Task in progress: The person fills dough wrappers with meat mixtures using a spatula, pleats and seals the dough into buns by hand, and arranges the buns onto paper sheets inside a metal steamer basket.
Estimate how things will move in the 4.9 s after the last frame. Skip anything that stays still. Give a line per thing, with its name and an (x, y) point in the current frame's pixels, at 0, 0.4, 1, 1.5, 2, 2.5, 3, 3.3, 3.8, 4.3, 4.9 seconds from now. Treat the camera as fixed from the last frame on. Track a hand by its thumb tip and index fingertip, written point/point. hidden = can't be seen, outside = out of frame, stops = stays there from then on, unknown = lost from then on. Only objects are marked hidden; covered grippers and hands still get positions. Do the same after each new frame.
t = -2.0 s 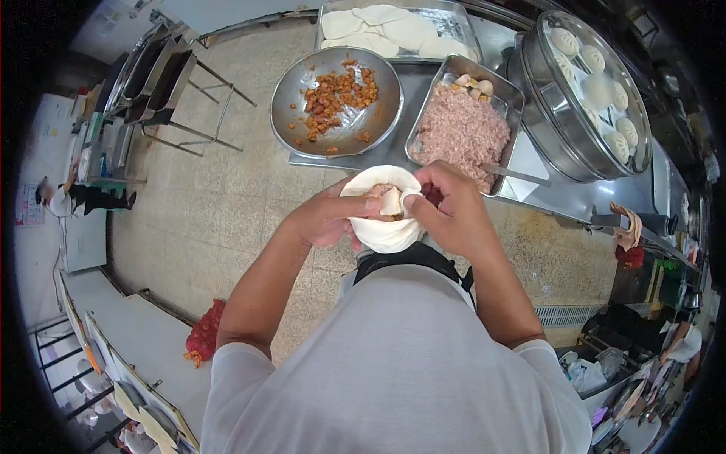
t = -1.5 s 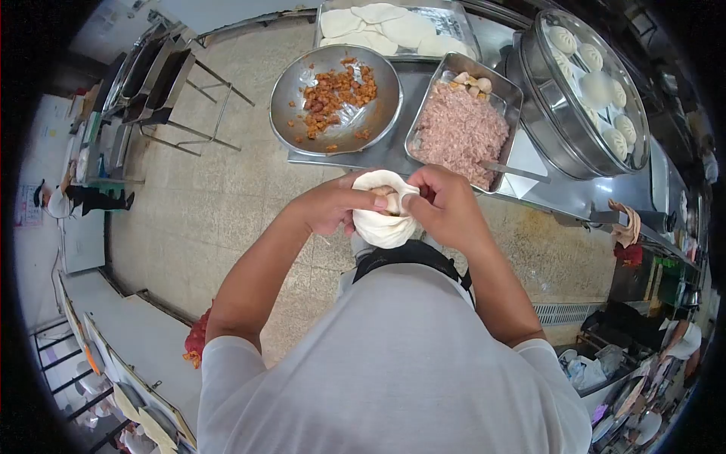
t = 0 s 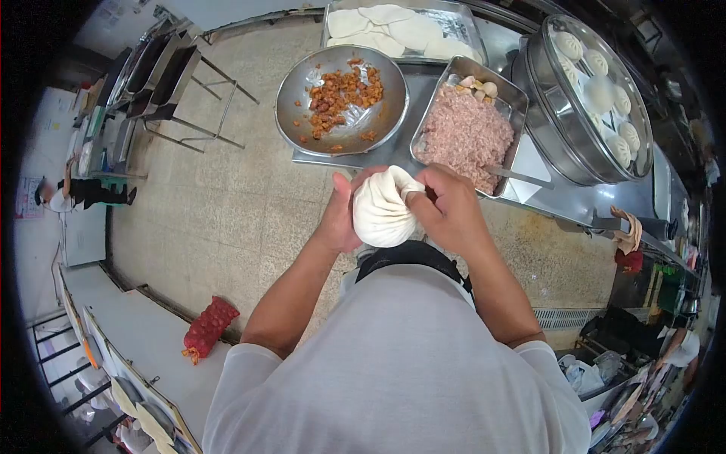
pleated white bun: (385, 207) (385, 210) (382, 211) (381, 214) (375, 208) (371, 214) (332, 212) (308, 218) (333, 209) (380, 229) (340, 216)
left hand: (327, 174)/(396, 169) (323, 178)/(398, 170) (319, 177)/(394, 173) (327, 168)/(400, 174) (310, 169)/(391, 169) (316, 165)/(394, 187) (280, 173)/(356, 175) (270, 174)/(341, 181) (276, 177)/(345, 163) (326, 190)/(401, 181) (300, 163)/(374, 173)
right hand: (414, 194)/(420, 191) (415, 194)/(418, 191) (416, 197)/(420, 197) (415, 202)/(415, 198) (411, 209)/(412, 194) (407, 216)/(412, 210) (357, 227)/(358, 209) (334, 232)/(331, 219) (364, 234)/(364, 212) (407, 246)/(403, 228) (355, 238)/(351, 222)

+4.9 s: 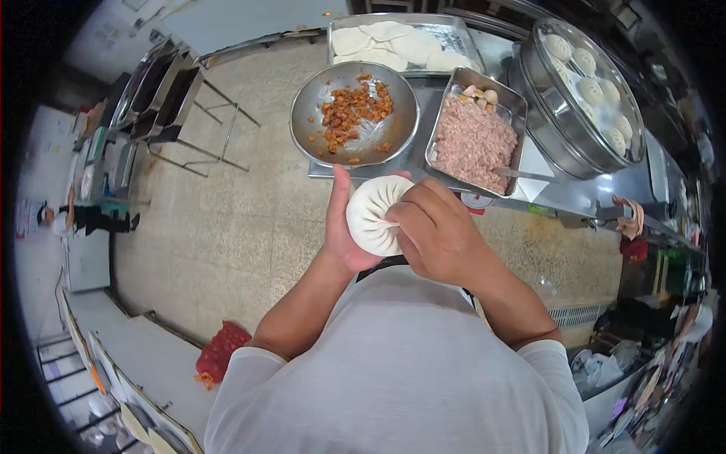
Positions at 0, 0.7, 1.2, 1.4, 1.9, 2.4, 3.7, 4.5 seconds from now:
pleated white bun: (380, 216) (459, 226) (577, 285) (603, 305) (629, 345) (638, 296) (590, 229) (610, 212)
left hand: (334, 169)/(407, 175) (435, 161)/(498, 200) (568, 228)/(589, 260) (606, 255)/(615, 286) (648, 317)/(642, 331) (646, 264)/(646, 270) (549, 192)/(540, 168) (528, 154)/(522, 147)
right hand: (399, 235)/(396, 219) (482, 244)/(491, 238) (588, 303)/(598, 302) (608, 319)/(618, 317) (634, 371)/(642, 339) (644, 328)/(649, 296) (610, 231)/(590, 212) (625, 206)/(603, 196)

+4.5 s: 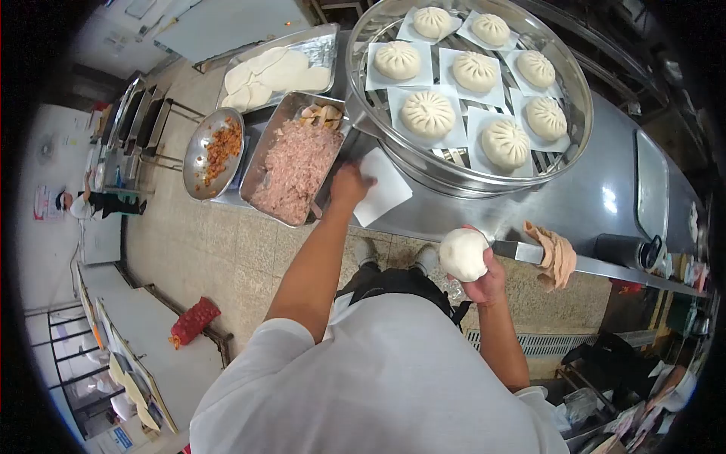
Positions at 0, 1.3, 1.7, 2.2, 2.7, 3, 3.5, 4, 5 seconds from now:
pleated white bun: (464, 254) (406, 241) (431, 229) (449, 219) (448, 221) (450, 222) (433, 222) (394, 227) (243, 353)
square white paper sheet: (380, 186) (380, 186) (380, 186) (380, 186) (380, 186) (373, 185) (380, 210) (359, 241) (246, 353)
left hand: (369, 172)/(362, 163) (368, 239)/(359, 204) (368, 201)/(352, 186) (364, 199)/(356, 192) (362, 199)/(357, 194) (361, 199)/(354, 196) (366, 215)/(341, 221) (346, 254)/(345, 237) (230, 373)/(231, 348)
right hand: (493, 249)/(465, 228) (397, 241)/(406, 216) (444, 216)/(427, 203) (464, 202)/(440, 195) (460, 206)/(437, 200) (465, 205)/(438, 199) (442, 206)/(422, 202) (392, 242)/(380, 202) (236, 353)/(209, 329)

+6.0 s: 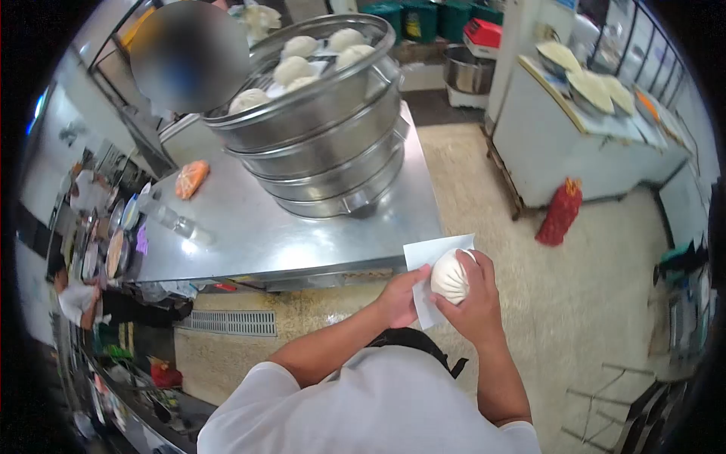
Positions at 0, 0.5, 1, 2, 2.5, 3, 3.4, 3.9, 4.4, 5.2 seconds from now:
pleated white bun: (453, 276) (253, 70) (223, 68) (235, 87) (229, 83) (229, 83) (229, 83) (229, 83) (229, 83) (244, 88)
square white paper sheet: (434, 278) (216, 94) (214, 82) (229, 93) (215, 81) (215, 81) (215, 81) (215, 81) (223, 89) (234, 99)
pleated bun on paper: (302, 84) (302, 84) (302, 84) (302, 84) (302, 84) (296, 99) (306, 95) (291, 96) stops
left hand: (427, 263)/(452, 266) (244, 78)/(310, 63) (173, 64)/(196, 63) (240, 57)/(252, 73) (248, 61)/(256, 59) (255, 127)/(271, 100) (265, 100)/(277, 99) (253, 72)/(265, 97) (244, 64)/(258, 89) (247, 58)/(260, 73)
right hand: (436, 298)/(462, 254) (298, 105)/(296, 40) (226, 76)/(224, 63) (242, 94)/(242, 79) (271, 85)/(275, 71) (305, 122)/(300, 97) (307, 109)/(307, 88) (257, 126)/(261, 103) (249, 111)/(256, 91) (241, 102)/(247, 82)

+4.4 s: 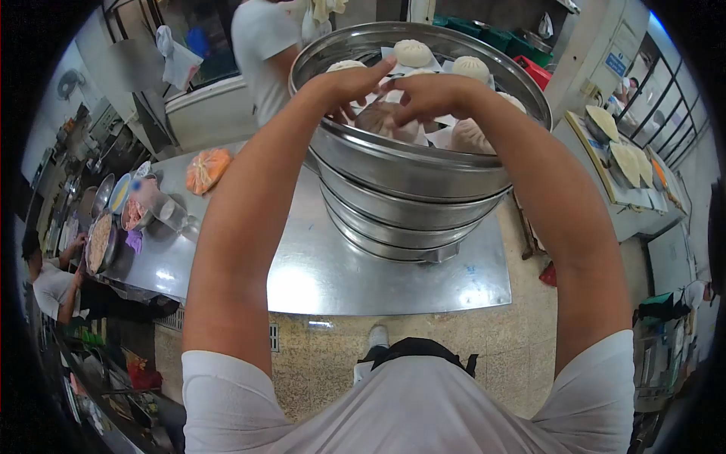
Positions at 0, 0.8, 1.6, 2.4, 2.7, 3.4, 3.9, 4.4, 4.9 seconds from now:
pleated white bun: (345, 68) (340, 79) (337, 83) hidden hidden hidden hidden hidden hidden
square white paper sheet: (355, 78) (341, 93) (343, 95) hidden hidden hidden hidden hidden hidden
left hand: (400, 57)/(377, 92) (359, 42)/(358, 65) (328, 12)/(342, 26) outside outside unknown
right hand: (391, 126)/(384, 96) (342, 98)/(343, 72) (367, 51)/(366, 32) (293, 438)/(282, 434) outside unknown

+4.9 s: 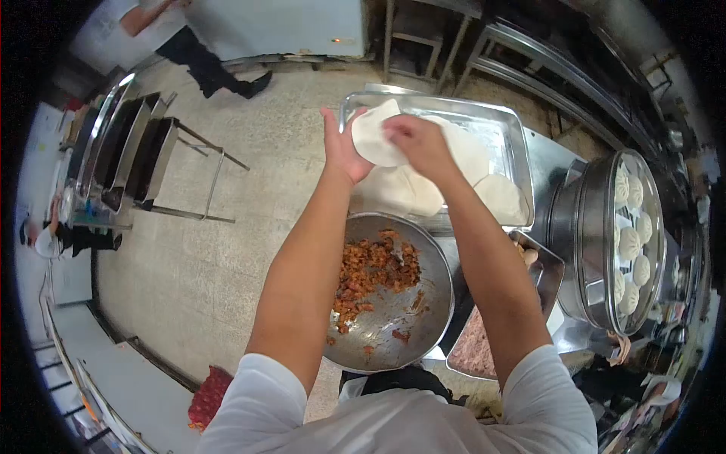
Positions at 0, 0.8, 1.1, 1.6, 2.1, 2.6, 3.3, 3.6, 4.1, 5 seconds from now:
flat round dough wrapper: (380, 134) (552, 239) (495, 361) (506, 395) (466, 396) (430, 418) (459, 431) (435, 437) (359, 449) (351, 423)
flat metal spatula: (541, 360) (541, 360) (541, 360) (541, 360) (541, 360) (541, 360) (527, 357) (520, 341) (533, 343) (406, 272)
left hand: (320, 108)/(370, 106) (457, 281)/(482, 251) (428, 403)/(505, 337) outside/(530, 391) (383, 406)/(438, 379) (377, 444)/(434, 412) (439, 452)/(465, 415) outside/(430, 426) outside/(333, 444) (312, 445)/(326, 411)
right hand: (396, 131)/(392, 125) (584, 235)/(560, 206) (552, 365)/(547, 338) (546, 383)/(534, 361) (508, 392)/(477, 384) (457, 431)/(452, 411) (548, 379)/(550, 369) (539, 369)/(539, 364) (555, 386)/(554, 384) (443, 298)/(436, 290)

